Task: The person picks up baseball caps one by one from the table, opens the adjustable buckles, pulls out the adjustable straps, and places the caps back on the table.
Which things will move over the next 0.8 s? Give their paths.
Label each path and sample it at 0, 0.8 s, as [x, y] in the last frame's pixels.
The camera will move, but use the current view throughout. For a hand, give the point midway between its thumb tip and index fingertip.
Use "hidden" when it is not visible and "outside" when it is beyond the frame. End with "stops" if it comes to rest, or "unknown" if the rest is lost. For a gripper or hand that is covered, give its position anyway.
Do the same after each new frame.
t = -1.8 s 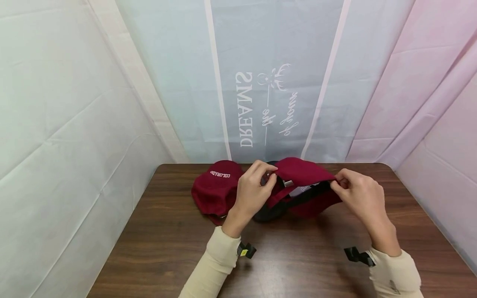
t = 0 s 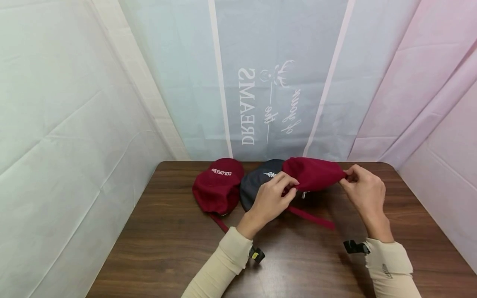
left hand: [301, 187] [309, 202]
right hand: [352, 177] [350, 191]

